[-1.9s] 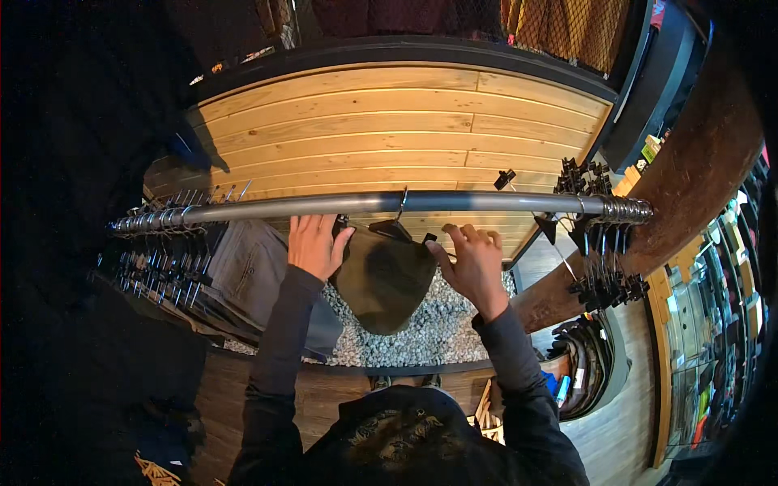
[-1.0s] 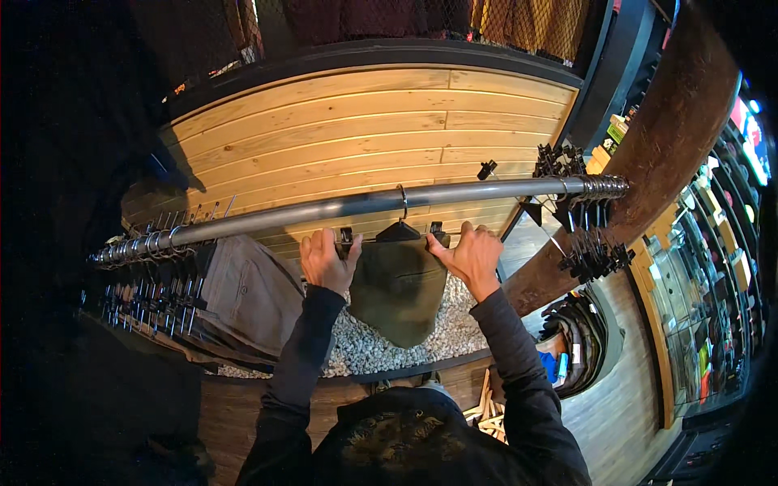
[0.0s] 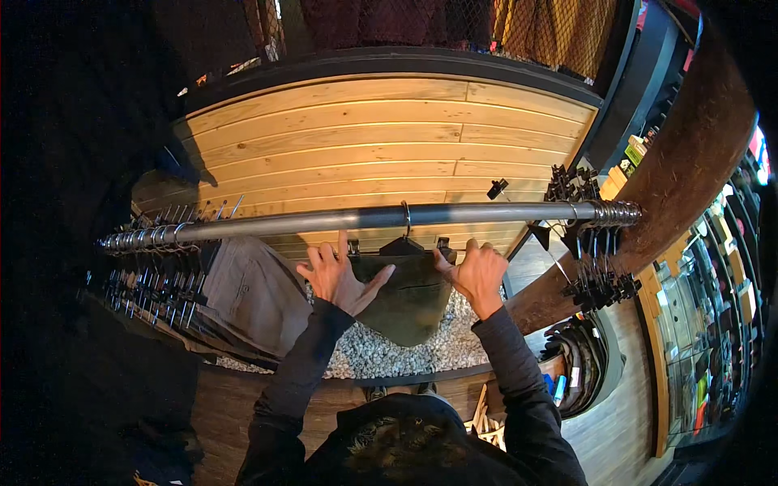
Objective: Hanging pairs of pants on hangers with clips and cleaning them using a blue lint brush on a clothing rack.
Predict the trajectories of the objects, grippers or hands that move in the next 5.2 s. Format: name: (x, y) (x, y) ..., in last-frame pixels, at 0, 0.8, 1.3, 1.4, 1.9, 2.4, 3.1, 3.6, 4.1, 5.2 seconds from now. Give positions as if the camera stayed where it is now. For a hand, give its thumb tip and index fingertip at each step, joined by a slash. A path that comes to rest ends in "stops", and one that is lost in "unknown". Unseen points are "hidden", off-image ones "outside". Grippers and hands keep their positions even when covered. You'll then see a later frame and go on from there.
olive green pants on clip hanger: (404, 295) (386, 294) (386, 294) (386, 294) (386, 294) (386, 294) (386, 294) (380, 300) (407, 304) (395, 279)
blue lint brush: (559, 389) (559, 389) (559, 389) (559, 389) (559, 389) (550, 389) (461, 322) (404, 295) (406, 271) (408, 295)
left hand: (388, 271)/(342, 229) (377, 262)/(340, 231) (493, 353)/(504, 340) (505, 366)/(517, 355) (542, 384)/(549, 377) (531, 383)/(536, 377) (433, 322)/(427, 320) (374, 240)/(370, 228) (375, 249)/(377, 244) (367, 255)/(365, 250)
right hand: (436, 253)/(473, 255) (445, 262)/(476, 243) (523, 356)/(549, 343) (536, 375)/(559, 365) (547, 397)/(559, 394) (539, 397)/(545, 396) (473, 333)/(478, 308) (431, 301)/(418, 281) (424, 285)/(425, 259) (435, 291)/(433, 279)

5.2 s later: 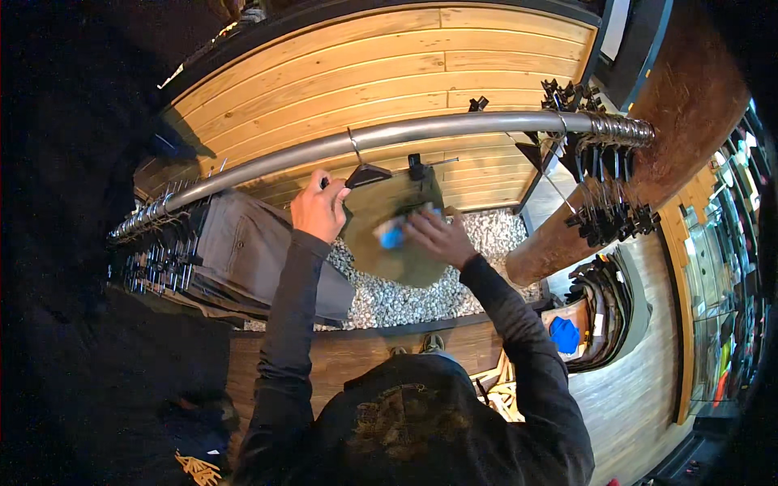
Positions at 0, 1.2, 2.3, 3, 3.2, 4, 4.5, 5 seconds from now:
olive green pants on clip hanger: (391, 219) (362, 214) (297, 185) (333, 195) (300, 185) (343, 238) (360, 215) (375, 248)
blue lint brush: (396, 232) (421, 247) (421, 252) (429, 315) (446, 248) (456, 239) (396, 252) (385, 220)
left hand: (345, 193)/(342, 188) (352, 281)/(363, 271) (372, 276)/(378, 273) (393, 266)/(412, 262) (371, 261)/(383, 254) (372, 258)/(361, 228) (369, 242)/(354, 188) (319, 226)/(331, 196)
right hand: (429, 226)/(422, 213) (404, 253)/(425, 253) (411, 260)/(428, 261) (423, 312)/(426, 319) (436, 250)/(448, 255) (445, 252)/(451, 245) (391, 270)/(386, 240) (401, 223)/(398, 202)

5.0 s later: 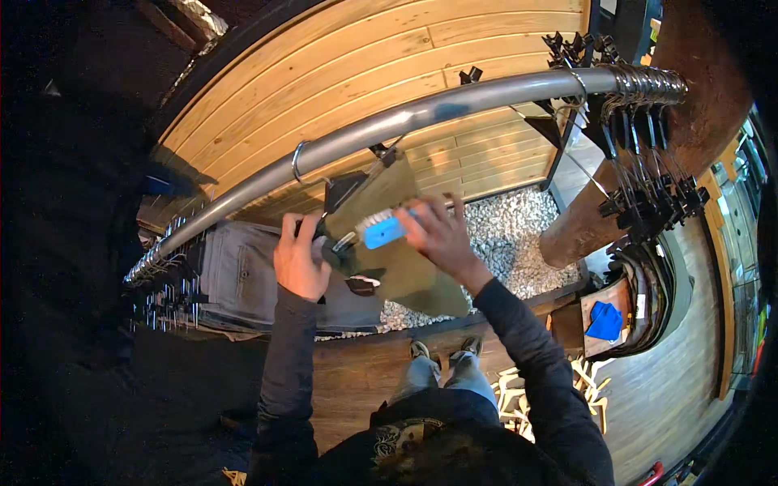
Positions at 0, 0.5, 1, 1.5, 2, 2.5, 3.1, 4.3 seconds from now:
olive green pants on clip hanger: (395, 249) (384, 227) (379, 226) (378, 218) (355, 217) (266, 212) (267, 189) (313, 203)
blue lint brush: (385, 230) (401, 200) (391, 211) (471, 187) (437, 219) (438, 247) (420, 241) (462, 313)
left hand: (312, 248)/(318, 215) (324, 241)/(325, 207) (320, 246)/(324, 212) (317, 255)/(323, 212) (382, 266)/(389, 253) (405, 295)/(414, 283) (382, 296)/(389, 283) (406, 285)/(417, 275)
right hand: (408, 229)/(398, 207) (405, 222)/(415, 190) (397, 222)/(400, 202) (427, 202)/(453, 189) (421, 226)/(431, 223) (425, 257)/(433, 255) (417, 252)/(427, 253) (447, 314)/(455, 320)

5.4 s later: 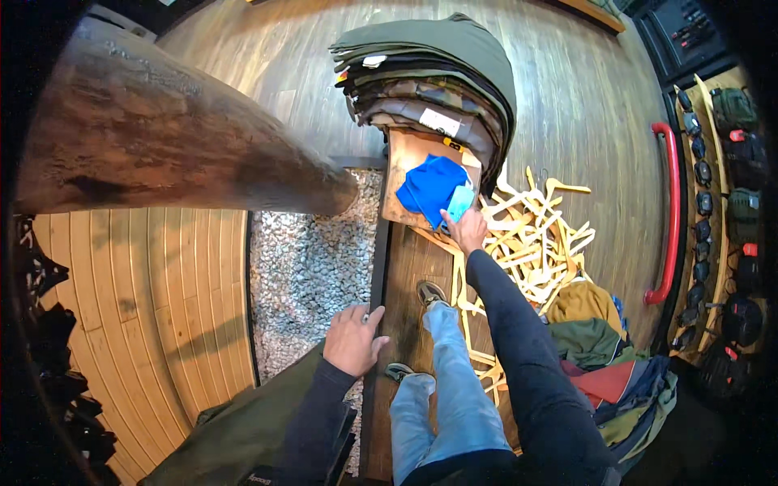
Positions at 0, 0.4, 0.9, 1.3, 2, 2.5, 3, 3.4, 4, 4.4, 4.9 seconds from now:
olive green pants on clip hanger: (243, 431) (243, 431) outside outside outside outside outside outside outside outside outside
blue lint brush: (459, 203) (433, 219) stops
left hand: (386, 341)/(381, 309) (332, 354)/(312, 320) outside outside outside outside outside unknown
right hand: (442, 214)/(467, 215) (388, 269)/(382, 232) outside (153, 467)/(135, 464) outside outside outside outside outside outside outside

